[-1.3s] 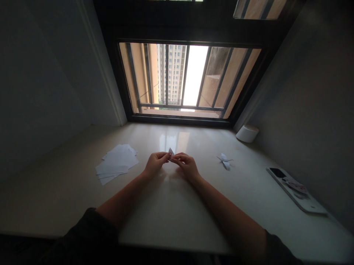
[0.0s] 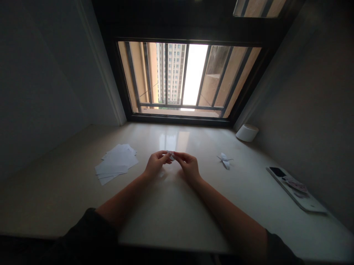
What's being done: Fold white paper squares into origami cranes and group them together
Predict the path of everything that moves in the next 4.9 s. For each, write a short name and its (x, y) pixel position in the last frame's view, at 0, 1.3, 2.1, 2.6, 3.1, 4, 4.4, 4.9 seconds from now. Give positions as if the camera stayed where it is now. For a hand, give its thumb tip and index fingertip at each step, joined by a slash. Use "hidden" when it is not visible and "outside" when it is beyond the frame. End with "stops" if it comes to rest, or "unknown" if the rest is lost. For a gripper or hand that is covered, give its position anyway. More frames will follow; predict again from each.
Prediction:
left hand: (172, 153)/(173, 155) (175, 158)/(174, 151) (173, 156)/(174, 150) (172, 156)/(173, 153) (172, 156)/(173, 153) (172, 156)/(173, 153) (172, 154)/(168, 144) (172, 154)/(172, 148)

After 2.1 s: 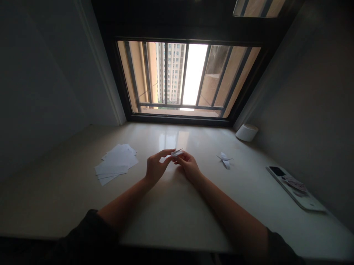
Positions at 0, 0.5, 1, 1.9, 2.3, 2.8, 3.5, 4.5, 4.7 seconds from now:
left hand: (174, 157)/(174, 150) (173, 156)/(174, 153) (173, 156)/(174, 153) (173, 156)/(173, 153) (172, 154)/(168, 144) (172, 154)/(172, 148) (179, 163)/(176, 164) stops
right hand: (176, 157)/(175, 156) (176, 157)/(178, 154) (176, 157)/(176, 155) (176, 156)/(176, 154) (175, 158)/(175, 156) (176, 157)/(177, 153) (178, 156)/(179, 149) (182, 153)/(180, 155) (181, 153)/(179, 154)

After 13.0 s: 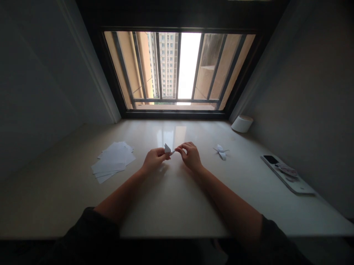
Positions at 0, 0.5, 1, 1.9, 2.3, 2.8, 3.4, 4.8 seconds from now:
left hand: (172, 154)/(171, 156) (170, 151)/(171, 153) (169, 149)/(169, 146) (167, 148)/(167, 149) stops
right hand: (176, 148)/(176, 151) (175, 148)/(175, 146) (173, 151)/(174, 153) (170, 156)/(170, 155) (171, 155)/(171, 154) stops

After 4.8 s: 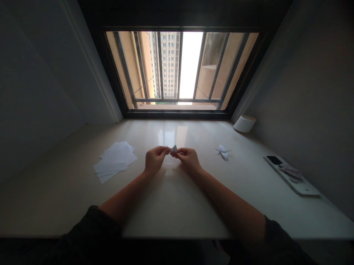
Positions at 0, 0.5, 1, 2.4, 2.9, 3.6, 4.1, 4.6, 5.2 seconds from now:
right hand: (172, 153)/(172, 153) (172, 153)/(172, 154) (172, 154)/(171, 155) (172, 154)/(171, 153) (172, 152)/(171, 151) (172, 151)/(172, 153) (173, 151)/(173, 153) (173, 153)/(173, 155) (179, 146)/(176, 148)

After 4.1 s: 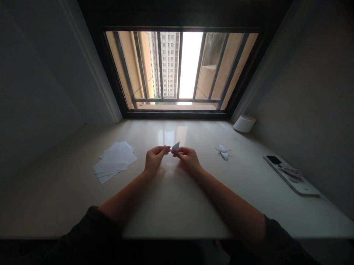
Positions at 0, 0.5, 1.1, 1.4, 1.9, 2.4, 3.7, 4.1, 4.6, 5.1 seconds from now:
left hand: (170, 148)/(170, 148) (172, 150)/(173, 150) (171, 149)/(171, 150) (170, 149)/(171, 149) (169, 150)/(171, 149) (176, 154)/(174, 151) (174, 152)/(172, 159) (172, 150)/(171, 157) (171, 148)/(171, 156) (170, 148)/(169, 154)
right hand: (173, 151)/(173, 153) (173, 153)/(172, 155) (179, 146)/(176, 148) (179, 146)/(175, 149) (177, 149)/(174, 148) (176, 150)/(175, 151) (174, 151)/(174, 157) (177, 148)/(178, 156) (178, 147)/(177, 155) (179, 145)/(177, 154)

